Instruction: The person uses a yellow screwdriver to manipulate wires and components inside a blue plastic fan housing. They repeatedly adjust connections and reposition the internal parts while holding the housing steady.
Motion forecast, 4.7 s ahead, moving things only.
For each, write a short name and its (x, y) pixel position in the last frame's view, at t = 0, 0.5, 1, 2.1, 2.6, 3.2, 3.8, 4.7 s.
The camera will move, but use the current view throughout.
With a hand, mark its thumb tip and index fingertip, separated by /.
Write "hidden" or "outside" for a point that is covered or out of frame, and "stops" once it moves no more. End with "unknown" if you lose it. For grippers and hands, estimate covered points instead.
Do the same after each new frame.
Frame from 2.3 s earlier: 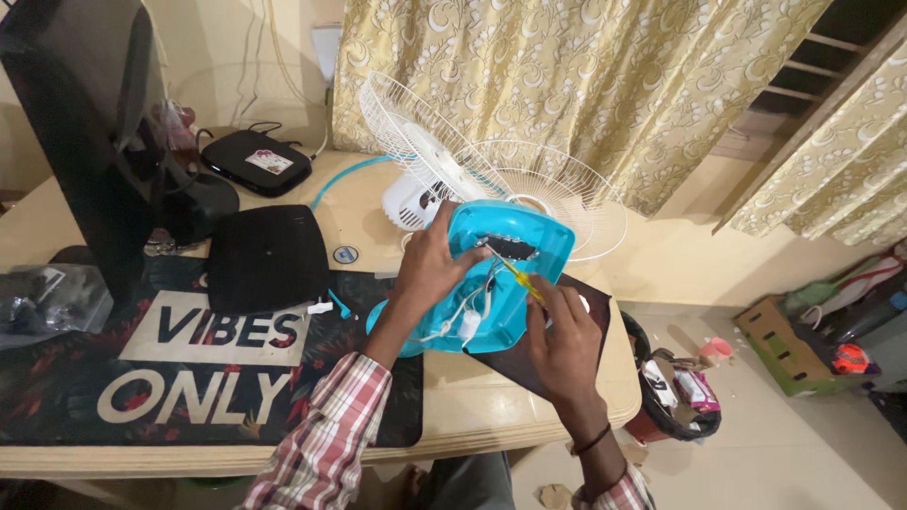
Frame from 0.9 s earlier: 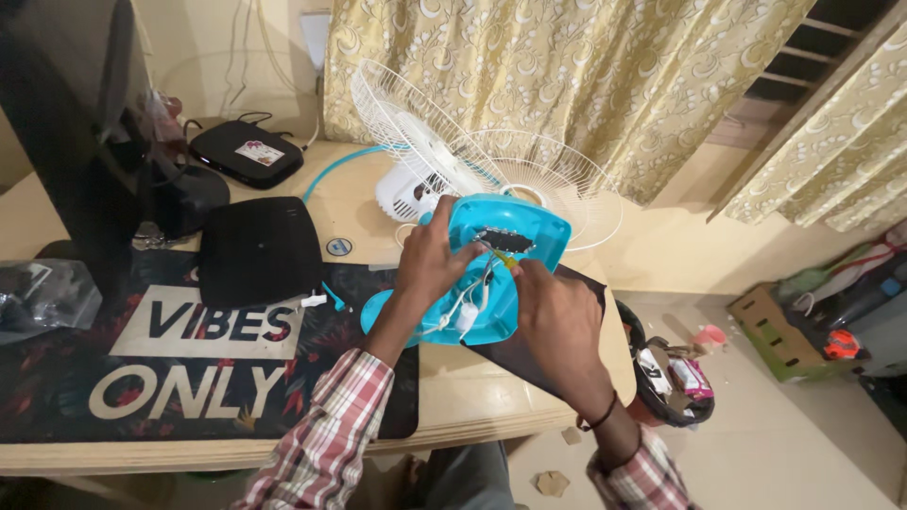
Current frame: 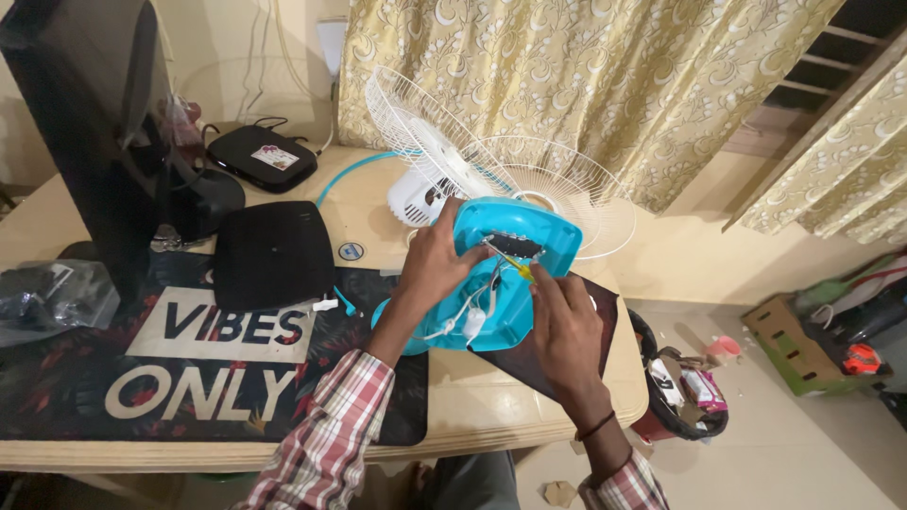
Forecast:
table fan with blue base housing: (499, 273) (499, 274) (497, 273) (474, 252) (467, 262) (483, 279) stops
yellow screwdriver: (522, 269) (515, 264) (523, 271) (564, 347) (550, 338) (548, 349) stops
left hand: (494, 250)/(467, 203) (494, 251)/(467, 203) (494, 251)/(468, 207) (454, 220)/(424, 199) (446, 234)/(422, 223) (464, 263)/(438, 253) (463, 282)/(420, 253) (312, 340)/(300, 319)
right hand: (533, 290)/(534, 265) (528, 301)/(525, 255) (530, 281)/(529, 274) (572, 358)/(576, 348) (556, 350)/(553, 337) (575, 340)/(573, 331) (577, 335)/(576, 324) (472, 345)/(474, 344)

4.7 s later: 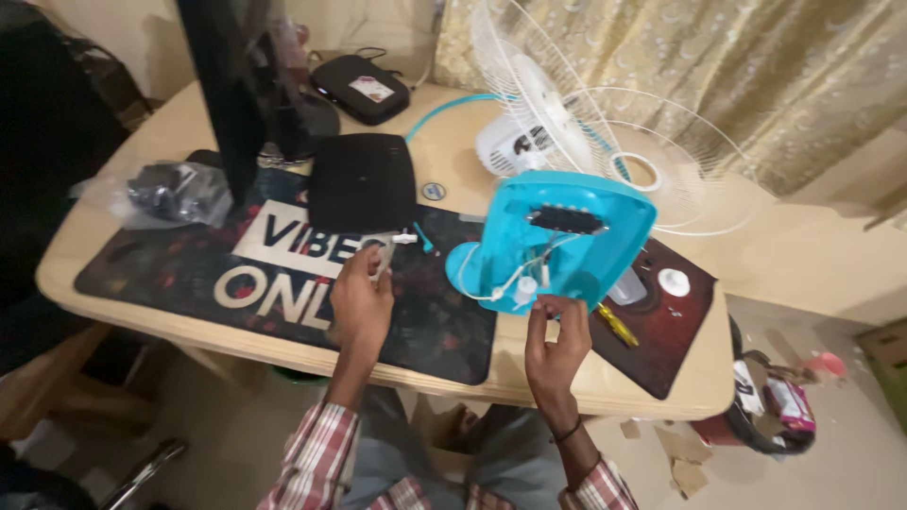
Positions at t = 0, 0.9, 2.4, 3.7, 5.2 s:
white cylindrical capacitor: (526, 289) (526, 289) (528, 286) (541, 292) (563, 253)
left hand: (384, 271)/(376, 250) (393, 243)/(389, 239) (526, 300)/(517, 287) (543, 295)/(532, 276) (515, 271)/(512, 263)
right hand: (538, 303)/(541, 303) (521, 312)/(520, 312) (582, 300)/(580, 293) (581, 309)/(581, 299) (574, 266)/(576, 243)

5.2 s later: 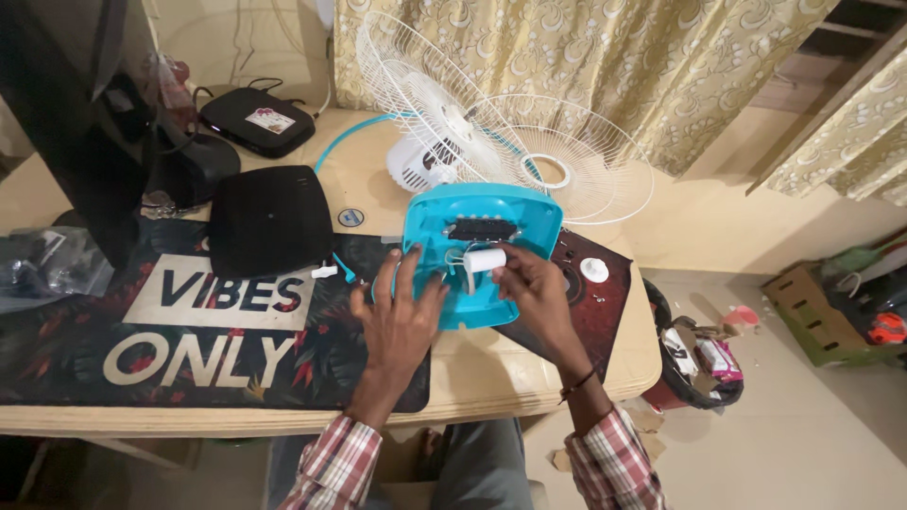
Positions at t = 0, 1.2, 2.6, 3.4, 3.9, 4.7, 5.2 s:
table fan with blue base housing: (479, 255) (489, 243) (504, 200) (497, 189) stops
white cylindrical capacitor: (485, 261) (501, 242) (514, 198) (512, 185) stops
left hand: (438, 288)/(434, 280) (463, 263)/(442, 208) (505, 204)/(428, 106) (498, 184)/(425, 110) (497, 186)/(424, 112) stops
right hand: (497, 273)/(495, 249) (513, 256)/(510, 237) (524, 215)/(523, 197) (558, 228)/(550, 221) (520, 223)/(527, 212) (515, 219)/(517, 215) (509, 220)/(512, 217)

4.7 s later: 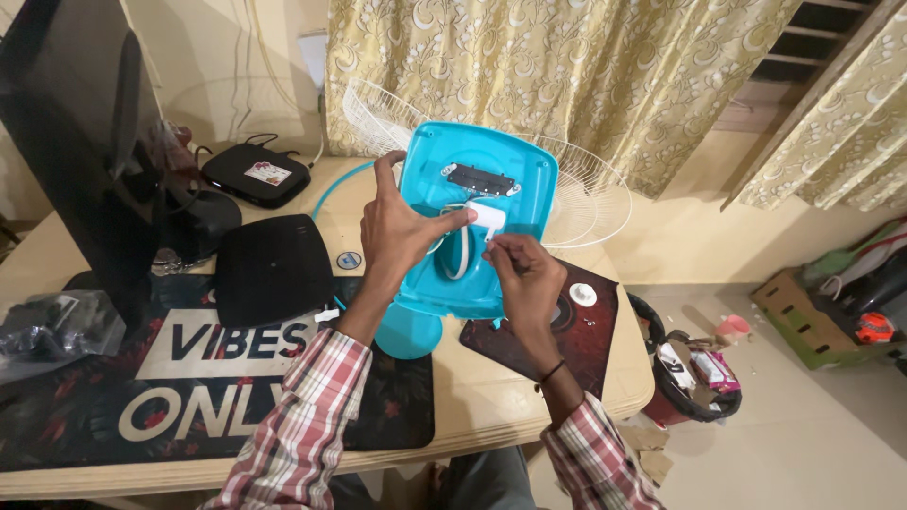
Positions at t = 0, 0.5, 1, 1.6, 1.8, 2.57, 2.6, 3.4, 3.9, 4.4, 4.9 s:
table fan with blue base housing: (475, 220) (475, 222) (479, 223) (479, 225) (479, 225) (480, 222) (480, 222) (482, 222) (476, 223) (462, 215) (456, 215)
yellow screwdriver: (535, 330) (535, 330) (535, 330) (535, 330) (535, 330) (535, 330) (535, 330) (535, 330) (535, 330) (536, 334) (572, 261)
left hand: (472, 217)/(401, 156) (473, 221)/(402, 157) (478, 223)/(407, 161) (476, 224)/(410, 162) (477, 224)/(409, 163) (478, 223)/(409, 163) (478, 222)/(409, 163) (478, 222)/(411, 164) (475, 224)/(410, 167) (465, 214)/(395, 163) (456, 213)/(386, 167)
right hand: (493, 245)/(495, 241) (487, 245)/(490, 242) (491, 243)/(495, 245) (490, 238)/(500, 250) (491, 236)/(498, 248) (499, 248)/(503, 240) (501, 247)/(501, 239) (493, 240)/(510, 261) (574, 288)/(577, 302) (547, 348)/(552, 343) (587, 297)/(593, 280)

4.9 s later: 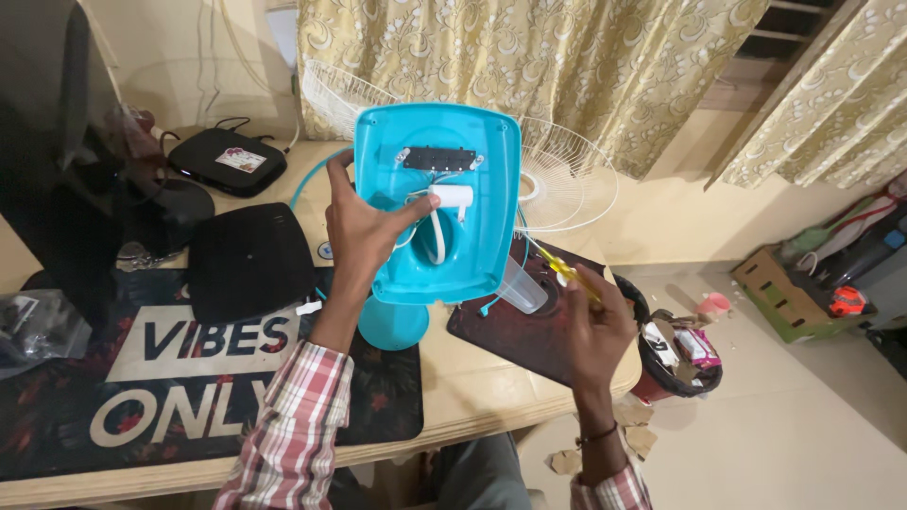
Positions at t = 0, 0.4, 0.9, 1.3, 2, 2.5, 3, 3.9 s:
yellow screwdriver: (561, 269) (533, 269) (503, 262) (499, 261) stops
right hand: (573, 284)/(579, 267) (543, 288)/(555, 267) (520, 279)/(523, 258) (520, 278)/(519, 257) (520, 279)/(517, 259) (530, 279)/(516, 249) (510, 259)/(525, 265) (504, 257)/(522, 272)

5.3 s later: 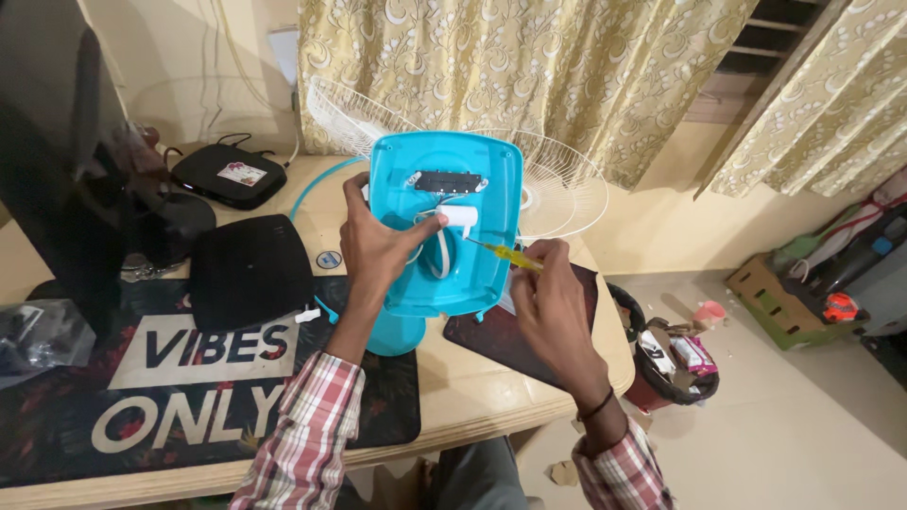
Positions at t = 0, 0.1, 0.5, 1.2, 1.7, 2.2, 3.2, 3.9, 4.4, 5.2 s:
yellow screwdriver: (513, 256) (505, 255) (500, 259) (507, 255) (498, 257) (496, 257) (493, 245) (496, 249) (517, 261) (501, 253)
right hand: (513, 271)/(532, 254) (515, 270)/(526, 255) (499, 265)/(520, 269) (505, 260)/(514, 256) (512, 274)/(508, 253) (504, 264)/(513, 254) (527, 267)/(501, 232) (500, 248)/(512, 265) (522, 273)/(518, 253) (513, 274)/(507, 245)

